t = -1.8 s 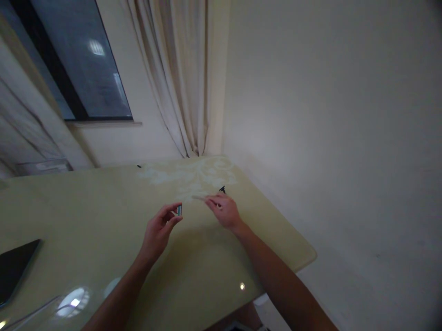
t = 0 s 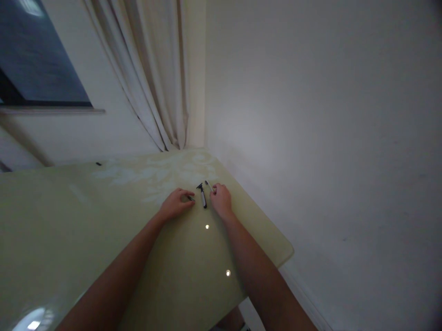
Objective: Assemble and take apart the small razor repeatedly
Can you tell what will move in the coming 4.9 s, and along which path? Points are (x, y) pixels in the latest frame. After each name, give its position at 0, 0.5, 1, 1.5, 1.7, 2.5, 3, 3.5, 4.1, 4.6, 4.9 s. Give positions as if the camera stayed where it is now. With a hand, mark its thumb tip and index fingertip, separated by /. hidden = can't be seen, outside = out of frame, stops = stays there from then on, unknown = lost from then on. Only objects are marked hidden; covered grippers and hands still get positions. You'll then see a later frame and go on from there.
black and silver razor handle: (204, 197) (204, 197) (204, 192) (201, 194) (202, 194) (198, 193) (203, 194) (203, 194) (203, 191) (156, 205) (137, 210)
small razor blade cartridge: (191, 198) (193, 198) (192, 198) (192, 197) (191, 197) (188, 196) (189, 197) (189, 196) (118, 225) (119, 221) (114, 220)
small razor blade cartridge: (199, 186) (199, 186) (200, 186) (195, 185) (195, 185) (192, 187) (197, 184) (197, 184) (198, 185) (151, 197) (133, 202)
left hand: (194, 202)/(194, 195) (197, 200)/(191, 195) (193, 200)/(191, 195) (194, 199)/(192, 194) (193, 199)/(191, 194) (192, 199)/(189, 194) (192, 199)/(190, 193) (193, 199)/(190, 193) (124, 222)/(124, 216) (124, 221)/(125, 215) (119, 220)/(122, 214)
right hand: (213, 192)/(212, 188) (212, 194)/(211, 188) (202, 194)/(206, 197) (206, 189)/(207, 193) (211, 192)/(208, 192) (201, 194)/(206, 198) (211, 190)/(211, 192) (214, 190)/(212, 188) (203, 194)/(204, 193) (158, 210)/(157, 208) (134, 216)/(136, 210)

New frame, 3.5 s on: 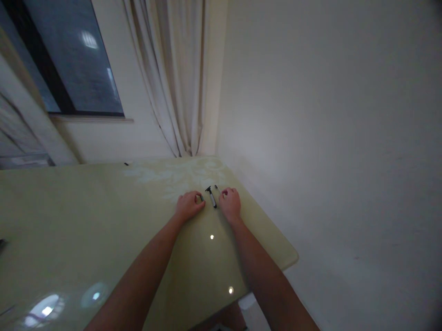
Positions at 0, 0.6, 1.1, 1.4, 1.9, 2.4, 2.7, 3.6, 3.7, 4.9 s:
black and silver razor handle: (213, 198) (213, 195) (171, 203) (154, 207) (154, 211) (154, 211) (154, 211) (153, 208) (170, 208) (197, 196)
small razor blade cartridge: (201, 198) (141, 216) (142, 212) (138, 211) stops
small razor blade cartridge: (208, 188) (209, 189) (167, 196) (152, 199) (151, 199) (151, 199) (150, 199) (150, 194) (172, 190) (175, 210)
white toothbrush with dark bristles: (220, 192) (220, 192) (220, 192) (220, 192) (215, 194) (160, 203) stops
left hand: (203, 202)/(201, 196) (144, 215)/(143, 211) (143, 214)/(144, 210) (140, 214)/(141, 209) (139, 213)/(141, 208) (136, 212)/(136, 216) (150, 215)/(146, 223) (156, 215)/(152, 225) (168, 218)/(165, 224) (180, 214)/(177, 205)
right hand: (223, 195)/(222, 193) (213, 198)/(214, 197) (173, 208)/(171, 207) (151, 211)/(154, 206) (222, 197)/(218, 195) (168, 209)/(168, 206) (164, 210)/(165, 206) (172, 201)/(171, 209) (170, 200)/(167, 210) (198, 182)/(191, 197)

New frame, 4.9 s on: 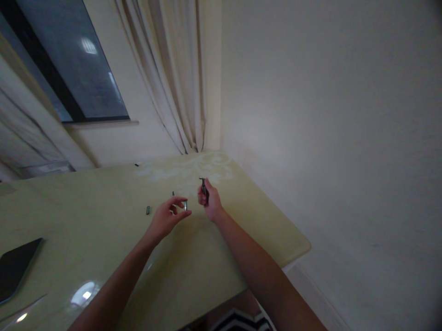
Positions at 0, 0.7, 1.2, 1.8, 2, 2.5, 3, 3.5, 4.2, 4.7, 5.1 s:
black and silver razor handle: (205, 191) (235, 180) (218, 186) (191, 199) (191, 199) (190, 200) (185, 202) stops
small razor blade cartridge: (148, 210) (148, 210) (159, 207) (179, 203) (178, 205) (168, 196) (170, 199) stops
small razor blade cartridge: (186, 206) (219, 192) stops
left hand: (191, 209)/(187, 200) (210, 204)/(207, 193) unknown
right hand: (206, 178)/(200, 192) (239, 172)/(232, 180) (218, 176)/(214, 187) (183, 201)/(184, 209) (182, 202)/(183, 208) (187, 195)/(180, 206) (183, 202)/(177, 210) stops

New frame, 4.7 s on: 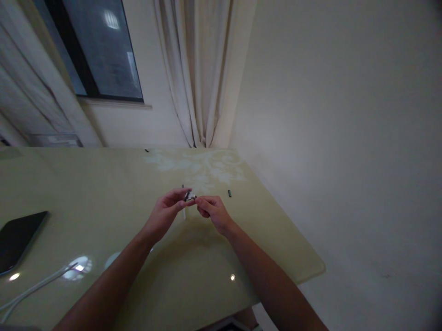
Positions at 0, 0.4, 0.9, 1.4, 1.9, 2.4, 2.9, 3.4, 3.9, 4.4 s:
black and silver razor handle: (197, 200) (197, 200) (196, 200) (197, 200) (198, 197) (202, 196) (236, 186) (240, 185) (240, 190) (240, 196)
small razor blade cartridge: (187, 196) (187, 196) (187, 196) (188, 199) (188, 196) (189, 194) (232, 179) (233, 181) (234, 183) (236, 185)
small razor blade cartridge: (229, 193) (229, 193) (229, 193) (229, 193) (229, 193) (229, 193) (229, 193) (229, 193) (229, 193) (207, 202)
white toothbrush with dark bristles: (184, 209) (184, 209) (184, 209) (184, 209) (184, 209) (184, 209) (183, 198) (190, 192) (246, 174) (224, 181)
left hand: (187, 201)/(189, 191) (188, 201)/(189, 191) (190, 203)/(189, 193) (193, 205)/(189, 197) (190, 200)/(189, 191) (190, 198)/(189, 190) (185, 206)/(175, 216) (188, 205)/(183, 213) (223, 198)/(221, 192) (206, 206)/(204, 200)
right hand: (196, 198)/(188, 206) (196, 199)/(189, 207) (196, 199)/(189, 208) (195, 202)/(195, 212) (196, 198)/(191, 205) (196, 197)/(195, 201) (234, 186)/(234, 190) (231, 183)/(233, 189) (241, 172)/(236, 182) (219, 179)/(214, 189)

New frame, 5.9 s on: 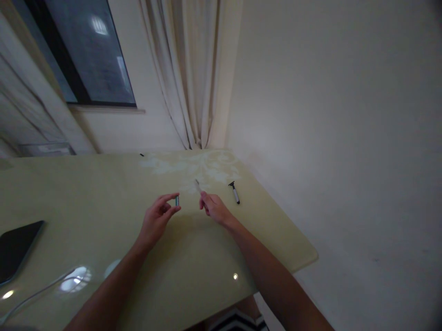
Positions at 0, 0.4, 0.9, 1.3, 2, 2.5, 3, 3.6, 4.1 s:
white toothbrush with dark bristles: (201, 193) (192, 205) (192, 205) (190, 210) (191, 209) (192, 204) (192, 203) (192, 206) (191, 207)
right hand: (200, 192)/(200, 207) (191, 202)/(197, 214) (191, 203)/(196, 215) (190, 204)/(196, 216) (191, 202)/(196, 216) (189, 202)/(193, 215) stops

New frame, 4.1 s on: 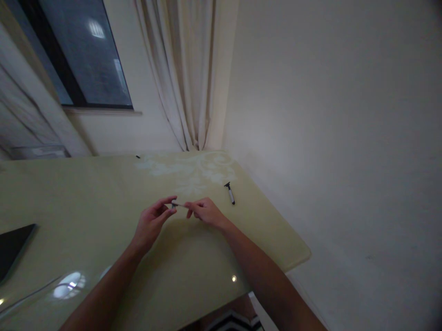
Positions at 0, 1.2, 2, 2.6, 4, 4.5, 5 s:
small razor blade cartridge: (173, 204) (176, 207) (174, 203) hidden (213, 195) stops
white toothbrush with dark bristles: (186, 207) (189, 206) (189, 202) (222, 178) (242, 188) stops
left hand: (176, 207)/(176, 197) (178, 208)/(178, 200) (176, 206)/(176, 197) (164, 199)/(171, 199) (216, 199)/(214, 193) (217, 197)/(215, 191) (219, 196)/(216, 193)
right hand: (184, 202)/(187, 216) (184, 201)/(185, 215) (186, 200)/(187, 213) (218, 180)/(215, 180) (235, 191)/(233, 189) (237, 191)/(234, 190) (237, 184)/(236, 184)

